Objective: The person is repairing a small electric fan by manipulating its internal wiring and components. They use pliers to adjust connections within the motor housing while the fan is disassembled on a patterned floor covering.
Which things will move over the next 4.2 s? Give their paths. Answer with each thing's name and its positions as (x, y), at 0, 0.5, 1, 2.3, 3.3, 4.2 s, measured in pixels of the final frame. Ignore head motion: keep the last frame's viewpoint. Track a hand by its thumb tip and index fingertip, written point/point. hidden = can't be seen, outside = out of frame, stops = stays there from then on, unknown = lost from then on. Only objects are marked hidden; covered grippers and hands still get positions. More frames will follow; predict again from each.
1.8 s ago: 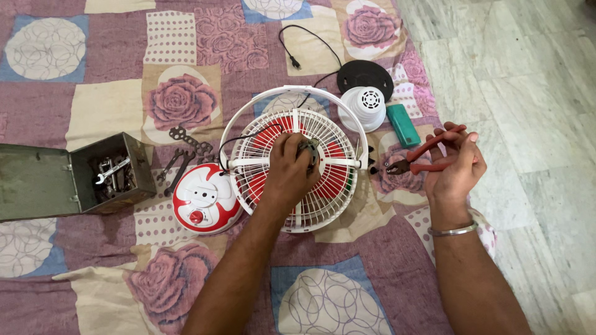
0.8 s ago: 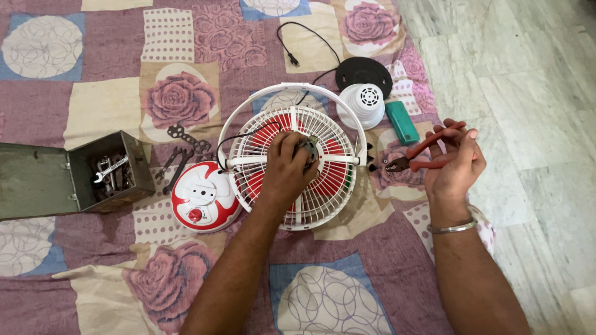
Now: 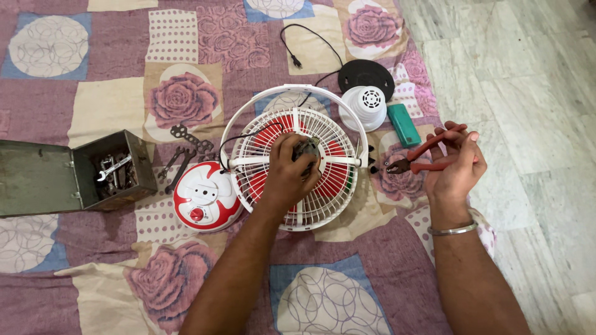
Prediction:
left hand: (315, 169)/(313, 160) (319, 164)/(311, 158) (316, 168)/(312, 162) (330, 160)/(313, 148) (315, 172)/(314, 159) (317, 167)/(312, 156)

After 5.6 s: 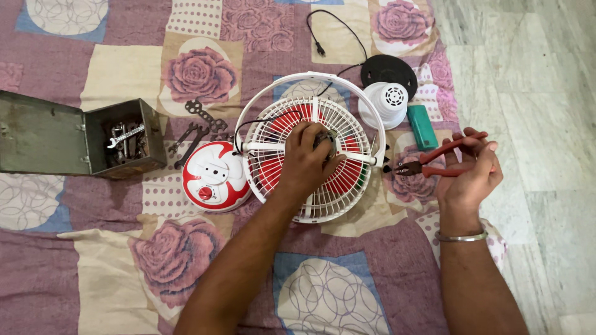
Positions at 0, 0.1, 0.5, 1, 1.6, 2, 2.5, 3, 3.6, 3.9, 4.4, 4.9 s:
left hand: (343, 159)/(329, 148) (335, 163)/(328, 147) (333, 158)/(330, 145) (345, 154)/(331, 145) (328, 162)/(324, 151) (339, 158)/(329, 148) (339, 166)/(326, 154) (327, 163)/(326, 150) (339, 158)/(329, 144) (342, 168)/(331, 147) (344, 157)/(333, 143) (343, 163)/(332, 143)

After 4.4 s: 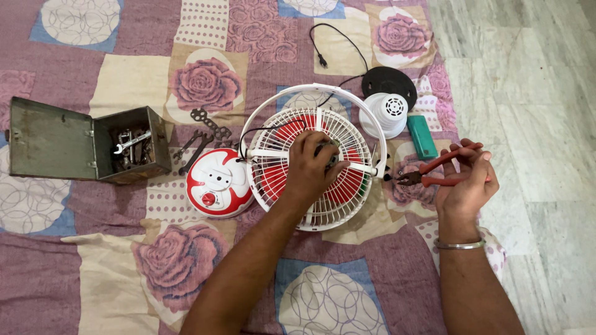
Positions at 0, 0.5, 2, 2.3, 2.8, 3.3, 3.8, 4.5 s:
red-handled pliers: (431, 173) (431, 174) (430, 174) (434, 174) (433, 173) (414, 178) (395, 183) (389, 188)
left hand: (346, 165)/(336, 151) (345, 170)/(335, 151) (343, 171)/(330, 164) (335, 173)/(328, 162) (335, 167)/(329, 158) (330, 168)/(326, 153) (328, 174)/(328, 159) (330, 168)/(323, 161)
right hand: (490, 153)/(462, 154) (488, 154)/(460, 155) (485, 156)/(458, 157) (489, 156)/(462, 156) (490, 153)/(461, 154) (395, 172)/(392, 160) (347, 192)/(336, 181) (340, 192)/(329, 179)

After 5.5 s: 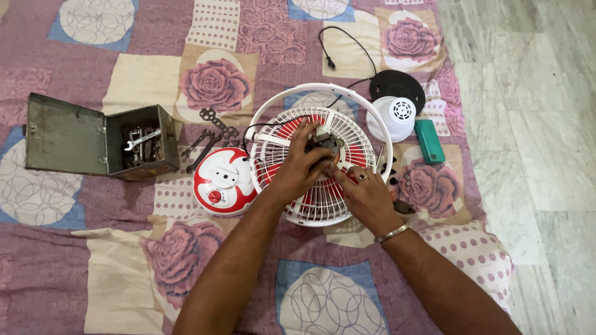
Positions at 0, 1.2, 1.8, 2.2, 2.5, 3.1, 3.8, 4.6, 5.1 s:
left hand: (331, 165)/(331, 154) (329, 167)/(327, 150) (323, 176)/(326, 152) (328, 179)/(328, 152) (326, 177)/(329, 155) (325, 164)/(325, 139) (324, 153)/(323, 144) (347, 179)/(354, 177) (334, 173)/(341, 164)
right hand: (346, 188)/(328, 164) (347, 187)/(331, 157) (344, 185)/(331, 155) (343, 182)/(333, 154) (343, 184)/(333, 157) (345, 185)/(332, 155) (345, 184)/(333, 155) (354, 189)/(355, 179) (408, 183)/(407, 180)

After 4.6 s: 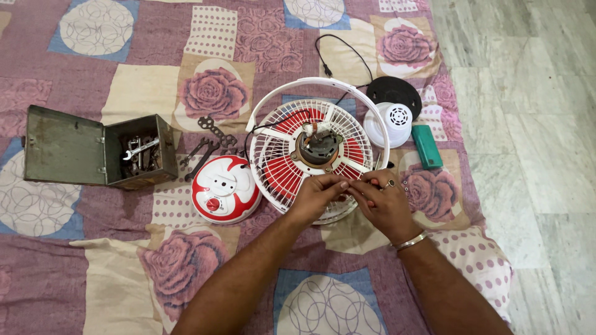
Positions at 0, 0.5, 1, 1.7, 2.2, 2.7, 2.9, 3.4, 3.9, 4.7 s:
left hand: (345, 182)/(352, 180) (332, 176)/(338, 168) (310, 163)/(313, 154) (327, 170)/(318, 153) (328, 159)/(322, 152) (324, 162)/(322, 156) (318, 158)/(316, 151) (314, 163)/(312, 157) (315, 163)/(314, 159) (309, 158)/(306, 152)
right hand: (352, 192)/(352, 181) (406, 185)/(405, 182) (422, 183)/(417, 174) (425, 170)/(428, 157) (424, 170)/(427, 157) (427, 167)/(430, 153) (425, 165)/(432, 151) (384, 163)/(391, 157) (377, 172)/(384, 175) (376, 168)/(389, 169)

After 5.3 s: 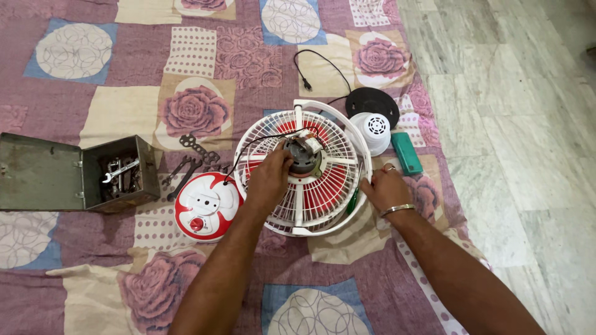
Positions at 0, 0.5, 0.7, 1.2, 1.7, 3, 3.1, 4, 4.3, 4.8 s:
red-handled pliers: hidden hidden (401, 171) (408, 173) (371, 207) (365, 180) (359, 177) (337, 159) stops
left hand: (291, 161)/(287, 155) (292, 165)/(290, 159) (292, 168)/(290, 161) (294, 171)/(285, 156) (357, 229)/(350, 220) (302, 186)/(286, 164) (302, 185)/(285, 162) (319, 184)/(285, 149) stops
right hand: (362, 179)/(375, 185) (388, 163)/(390, 158) (390, 162)/(393, 158) (396, 160)/(396, 150) (385, 176)/(378, 169) (361, 188)/(398, 130) (354, 185)/(392, 126) (323, 162)/(330, 123) (319, 160)/(344, 124) (316, 167)/(335, 131)

